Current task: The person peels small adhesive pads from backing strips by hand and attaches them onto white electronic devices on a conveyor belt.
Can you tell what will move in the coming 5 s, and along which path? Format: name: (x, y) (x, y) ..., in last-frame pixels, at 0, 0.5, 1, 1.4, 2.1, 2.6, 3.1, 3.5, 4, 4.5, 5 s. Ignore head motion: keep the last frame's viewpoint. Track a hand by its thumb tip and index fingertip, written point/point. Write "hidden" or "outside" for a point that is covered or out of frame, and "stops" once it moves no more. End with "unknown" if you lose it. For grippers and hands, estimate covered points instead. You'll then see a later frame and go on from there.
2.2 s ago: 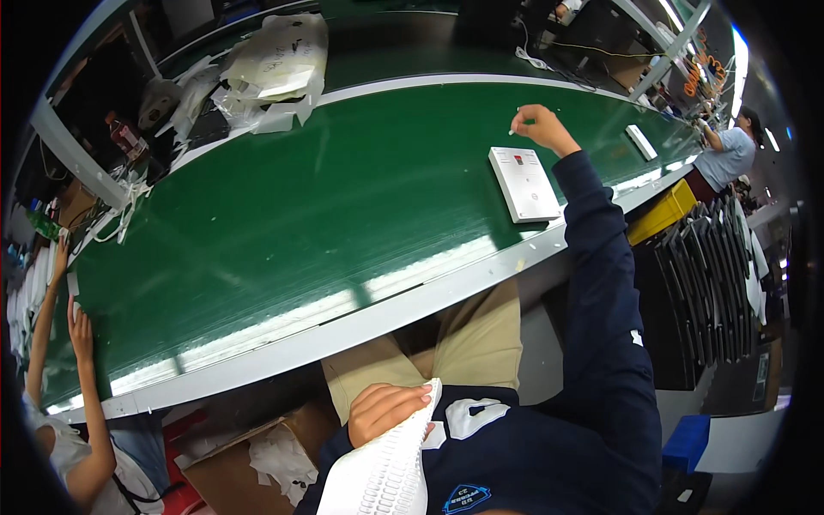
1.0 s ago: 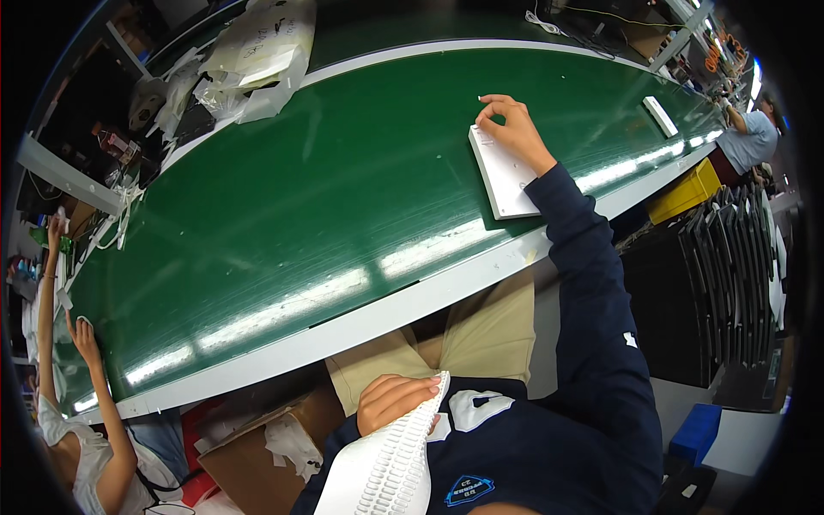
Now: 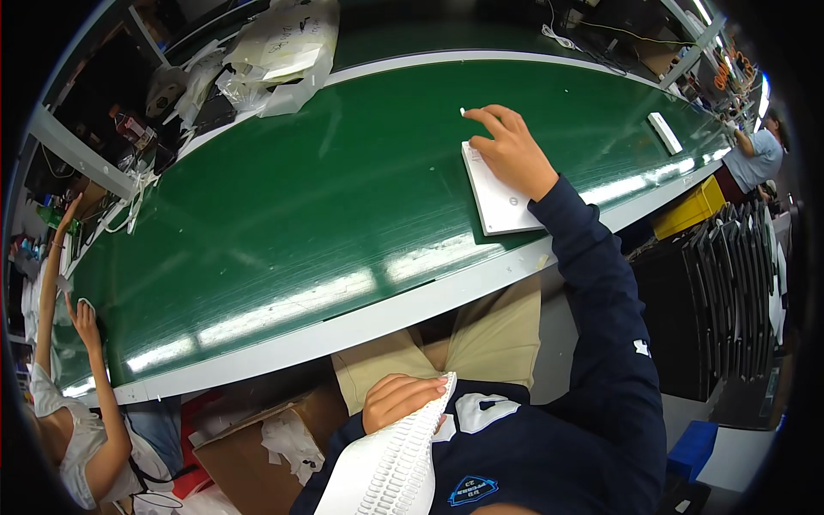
white adhesive pad backing strip: (391, 463) (394, 468) (397, 468) (393, 467) (391, 469) (392, 471) (392, 470) (392, 469) (388, 477) (383, 480) (384, 485)
white electronic device with red terminal: (501, 188) (501, 188) (501, 188) (501, 188) (501, 188) (501, 188) (424, 214) (405, 221) (392, 221) (372, 222) (437, 169)
small white adhesive pad: (462, 111) (462, 113) (508, 125) (489, 146) hidden hidden hidden hidden hidden hidden hidden
right hand: (483, 146)/(480, 145) (481, 150)/(459, 145) (505, 140)/(507, 123) (489, 139)/(490, 127) (483, 159)/(469, 152) (477, 171)/(452, 149) (433, 192)/(449, 162) (419, 200)/(428, 164) (412, 195)/(410, 158) (370, 173)/(386, 177) (437, 110)/(429, 116)

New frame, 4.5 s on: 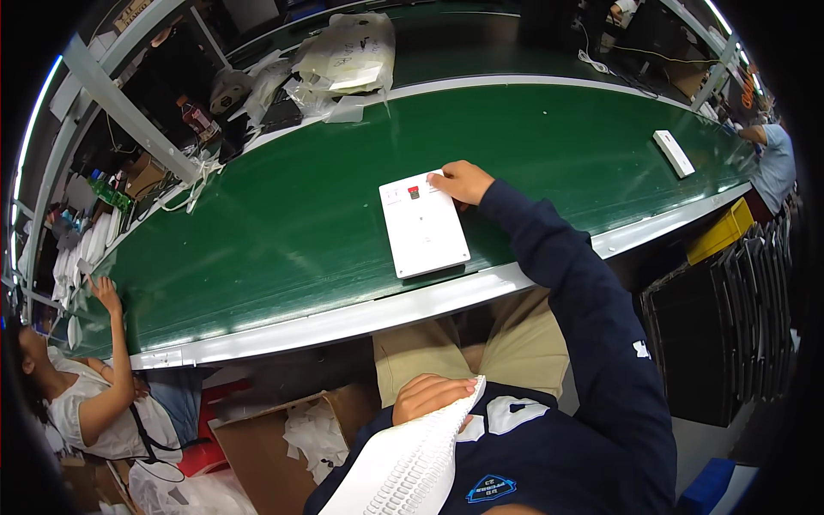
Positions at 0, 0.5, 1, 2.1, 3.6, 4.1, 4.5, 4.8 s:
white adhesive pad backing strip: (407, 461) (407, 466) (402, 462) (409, 477) (393, 460) (381, 455) stops
white electronic device with red terminal: (422, 224) (483, 179) (413, 208) stops
left hand: (474, 413)/(469, 391) (475, 414)/(468, 391) (462, 391)/(449, 365) (477, 396)/(465, 377) (461, 390)/(439, 372) (449, 389)/(423, 370) stops
right hand: (423, 178)/(437, 185) (484, 126)/(477, 131) (511, 219)/(500, 199) (471, 392)/(472, 384) (444, 233)/(444, 230) (432, 235)/(435, 233) (422, 247)/(423, 243) (412, 242)/(414, 242)

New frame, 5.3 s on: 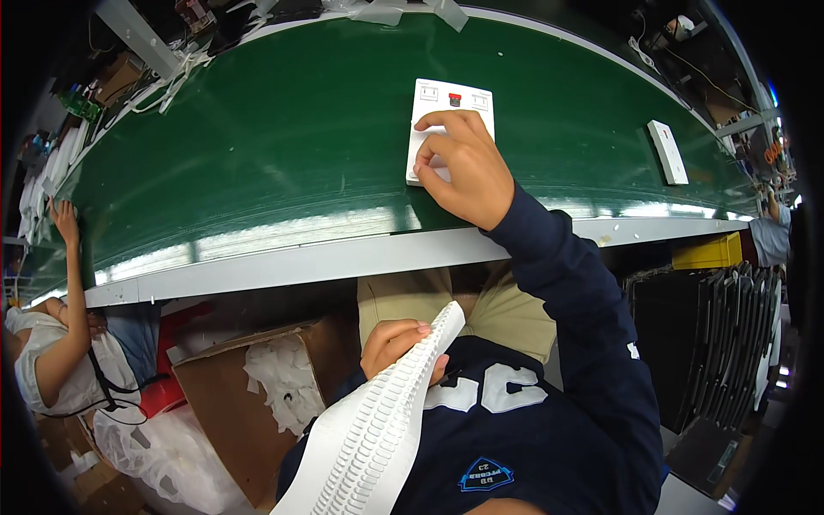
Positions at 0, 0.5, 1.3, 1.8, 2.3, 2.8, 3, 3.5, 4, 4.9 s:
white adhesive pad backing strip: (369, 427) (364, 427) (353, 468) (377, 467) (373, 464) (360, 460) (346, 463) (345, 444) (351, 446) (368, 462)
left hand: (448, 348)/(425, 327) (442, 347)/(419, 327) (447, 358)/(423, 337) (460, 356)/(439, 337) (457, 354)/(434, 334) (445, 355)/(421, 333) (433, 355)/(411, 335) (429, 356)/(402, 333) (436, 359)/(410, 336) (454, 367)/(429, 344)
right hand: (428, 165)/(431, 164) (401, 173)/(406, 171) (390, 194)/(349, 185) (414, 159)/(407, 148) (396, 174)/(396, 164) (379, 182)/(372, 177) (366, 175)/(359, 169) (348, 190)/(344, 185) (341, 204)/(335, 194) (329, 205)/(297, 188)

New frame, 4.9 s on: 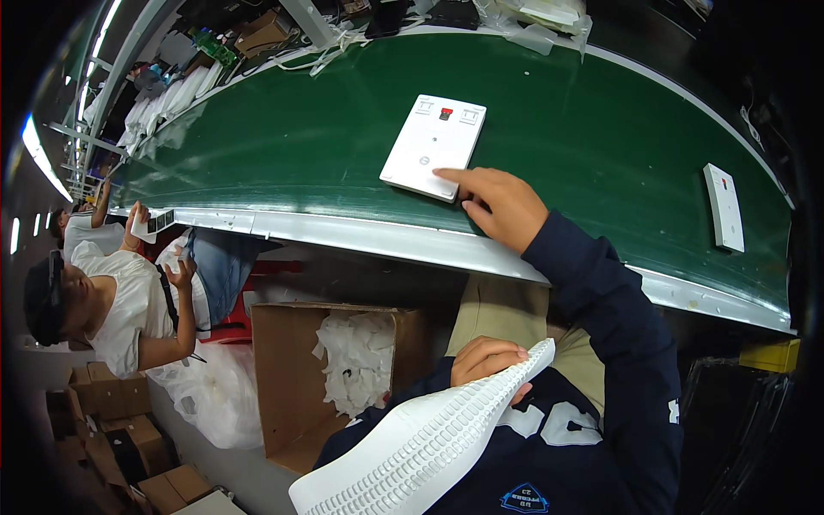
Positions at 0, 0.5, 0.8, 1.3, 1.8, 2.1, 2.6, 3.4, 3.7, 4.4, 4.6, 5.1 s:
white adhesive pad backing strip: (422, 444) (419, 456) (420, 459) (441, 449) (466, 455) (468, 451) (481, 440) (480, 427) (487, 415) (470, 388) stops
small white adhesive pad: hidden hidden hidden hidden hidden hidden hidden (668, 384) (680, 98) (624, 103) (635, 104) (617, 102)
left hand: (534, 380)/(522, 351) (544, 385)/(536, 358) (540, 375)/(529, 351) (559, 356)/(559, 339) (569, 366)/(580, 340) (570, 364)/(578, 342) (568, 379)/(571, 349) (570, 365)/(574, 352) (575, 371)/(580, 355) (561, 349)/(560, 328) stops
right hand: (468, 202)/(444, 179) (482, 208)/(434, 186) (547, 295)/(521, 277) (563, 352)/(568, 329) (581, 350)/(593, 342) (579, 353)/(592, 342) (582, 367)/(590, 354) (663, 368)/(671, 381) (674, 128)/(682, 103) (637, 132)/(634, 106) (637, 127)/(638, 104) (625, 119)/(623, 100)

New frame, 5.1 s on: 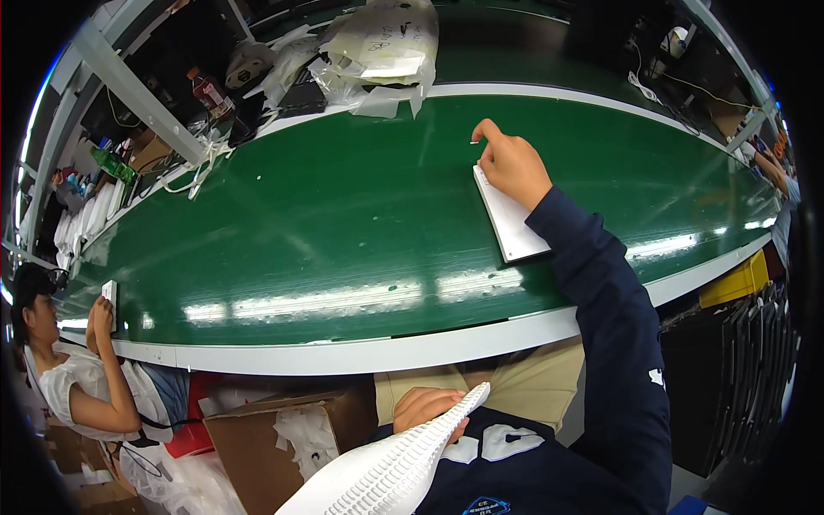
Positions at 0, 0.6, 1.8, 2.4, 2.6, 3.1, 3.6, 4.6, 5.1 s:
white adhesive pad backing strip: (389, 469) (381, 469) hidden hidden (368, 513) outside outside (327, 506) (326, 504)
white electronic device with red terminal: (514, 214) (514, 214) (466, 218) (504, 219) (562, 229) (553, 215) (539, 206) stops
small white adhesive pad: (474, 142) (456, 153) (424, 143) (425, 170) (495, 194) (524, 187) (497, 181) (467, 199) (462, 196)
right hand: (487, 156)/(480, 137) (476, 171)/(463, 156) (446, 176)/(432, 145) (482, 229)/(436, 169) (541, 241)/(494, 190) (541, 230)/(530, 191) (517, 225)/(505, 188) (497, 240)/(469, 205) (483, 237)/(454, 201)

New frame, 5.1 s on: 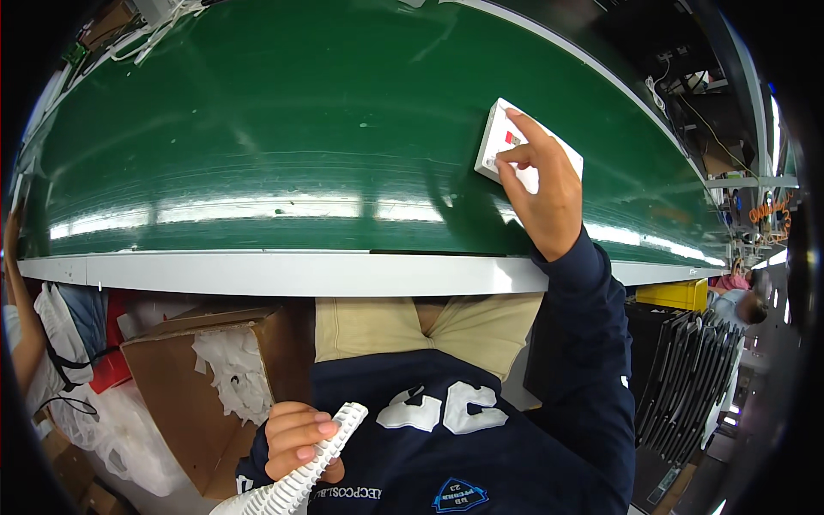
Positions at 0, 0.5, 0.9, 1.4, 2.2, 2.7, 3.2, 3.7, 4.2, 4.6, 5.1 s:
white adhesive pad backing strip: (294, 484) (289, 478) (284, 472) (289, 475) (288, 489) (300, 493) (304, 488) (296, 493) (297, 503) (285, 505) (277, 501)
white electronic device with red terminal: (529, 152) (529, 152) (529, 152) (505, 145) (482, 124) (520, 181) (507, 176) (488, 174) (471, 178) stops
small white adhesive pad: (506, 108) (465, 116) (441, 91) (506, 109) (475, 40) (484, 96) (445, 108) (423, 94) (423, 107) (396, 118) hidden
left hand: (340, 445)/(302, 450) (337, 449)/(297, 444) (336, 452)/(293, 439) (337, 454)/(297, 441) (336, 457)/(293, 456) (344, 454)/(304, 457) (350, 453)/(309, 457) (343, 459)/(302, 462) (346, 463)/(303, 469) (336, 469)/(291, 466) (330, 463)/(281, 460)
right hand: (506, 161)/(503, 110) (489, 160)/(464, 118) (468, 156)/(443, 97) (485, 179)/(486, 122) (448, 141)/(472, 57) (501, 215)/(488, 108) (459, 205)/(454, 112) (439, 204)/(431, 103) (432, 167)/(428, 96) (404, 111)/(406, 110) (389, 119)/(391, 117)

